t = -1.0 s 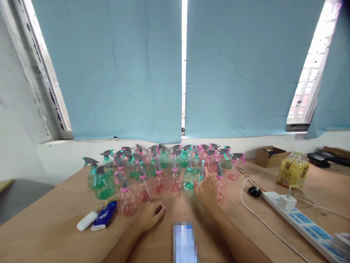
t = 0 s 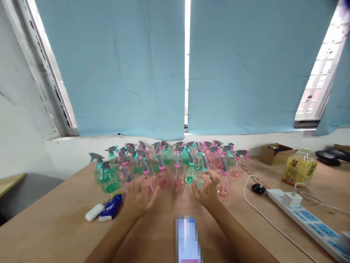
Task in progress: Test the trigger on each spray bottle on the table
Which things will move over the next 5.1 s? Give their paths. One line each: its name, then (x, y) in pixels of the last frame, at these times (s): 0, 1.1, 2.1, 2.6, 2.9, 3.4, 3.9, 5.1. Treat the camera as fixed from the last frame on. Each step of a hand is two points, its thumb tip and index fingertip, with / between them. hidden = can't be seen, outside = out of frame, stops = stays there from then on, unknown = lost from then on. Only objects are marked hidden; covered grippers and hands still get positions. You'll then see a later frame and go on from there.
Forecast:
pink spray bottle with grey head: (130, 186) (180, 196) (185, 194) (184, 194) (184, 194) (184, 195) (184, 195) (134, 194)
left hand: (154, 188)/(154, 177) (178, 174)/(177, 173) (171, 199)/(168, 206) (171, 200)/(169, 205) (171, 201)/(170, 205) (171, 202)/(169, 206) (171, 202)/(169, 206) (140, 201)/(132, 186)
right hand: (196, 180)/(200, 176) (173, 188)/(172, 187) (181, 183)/(175, 179) (180, 183)/(174, 180) (179, 183)/(174, 180) (179, 183)/(174, 179) (180, 183)/(174, 179) (145, 175)/(140, 167)

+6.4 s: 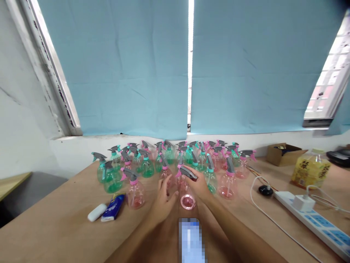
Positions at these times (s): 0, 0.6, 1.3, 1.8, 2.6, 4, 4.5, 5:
pink spray bottle with grey head: (187, 192) (188, 192) (188, 194) (188, 195) (187, 196) (152, 182) stops
right hand: (183, 176)/(182, 167) (182, 181)/(176, 175) (185, 184)/(178, 180) (185, 185)/(176, 181) (184, 185)/(177, 181) (149, 167)/(151, 168) (145, 169)/(148, 169) (162, 163)/(162, 154)

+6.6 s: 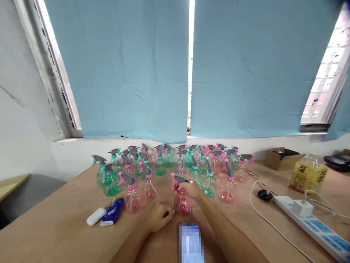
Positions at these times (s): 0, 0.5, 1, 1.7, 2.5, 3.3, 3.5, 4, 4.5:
darker pink spray bottle with grey head: (183, 199) (183, 199) (182, 199) (183, 199) (169, 181) (164, 181) stops
pink spray bottle with grey head: (181, 168) (181, 168) (181, 168) (181, 168) (181, 168) (181, 168) (177, 179) (180, 189) (185, 196)
left hand: (175, 212)/(166, 221) (175, 211)/(167, 221) (174, 212)/(168, 221) (175, 211)/(167, 221) (170, 206)/(169, 212) (169, 202)/(169, 193) (169, 202)/(170, 194) (170, 203)/(172, 199) (170, 205)/(173, 200)
right hand: (179, 188)/(175, 188) (179, 187)/(172, 187) (180, 189)/(174, 189) (180, 188)/(172, 185) (167, 177)/(168, 168) (178, 169)/(176, 159) (177, 171)/(174, 166) (182, 173)/(187, 161) (182, 183)/(175, 180)

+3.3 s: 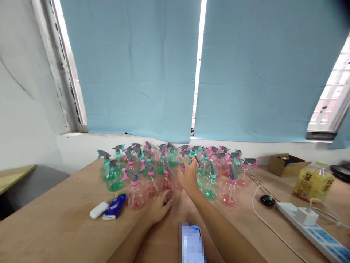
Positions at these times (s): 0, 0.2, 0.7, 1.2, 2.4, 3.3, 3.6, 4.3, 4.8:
pink spray bottle with grey head: (182, 174) (182, 178) (185, 188) (189, 195) (189, 199) (188, 199) (186, 195) (181, 177) (182, 168)
left hand: (170, 201)/(171, 191) (170, 200)/(171, 193) (171, 202)/(173, 198) (172, 203)/(174, 199) (172, 204)/(175, 203) stops
right hand: (181, 168)/(180, 159) (180, 170)/(177, 166) (185, 173)/(190, 161) (185, 183)/(178, 179) (185, 187)/(181, 188) (186, 188)/(180, 187) (183, 182)/(178, 177) (179, 171)/(182, 161) (182, 168)/(189, 157)

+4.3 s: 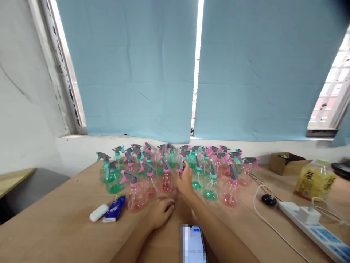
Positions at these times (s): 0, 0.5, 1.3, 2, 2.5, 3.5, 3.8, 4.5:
pink spray bottle with grey head: (181, 178) (182, 170) stops
green spray bottle with grey head: (197, 177) (197, 177) (195, 185) (186, 198) (188, 202) stops
right hand: (179, 171)/(182, 161) (182, 168)/(189, 157) (191, 165)/(193, 170) (183, 180)/(188, 174) (185, 191)/(176, 184) (186, 189)/(179, 187) (185, 189)/(178, 187) (186, 184)/(182, 183)

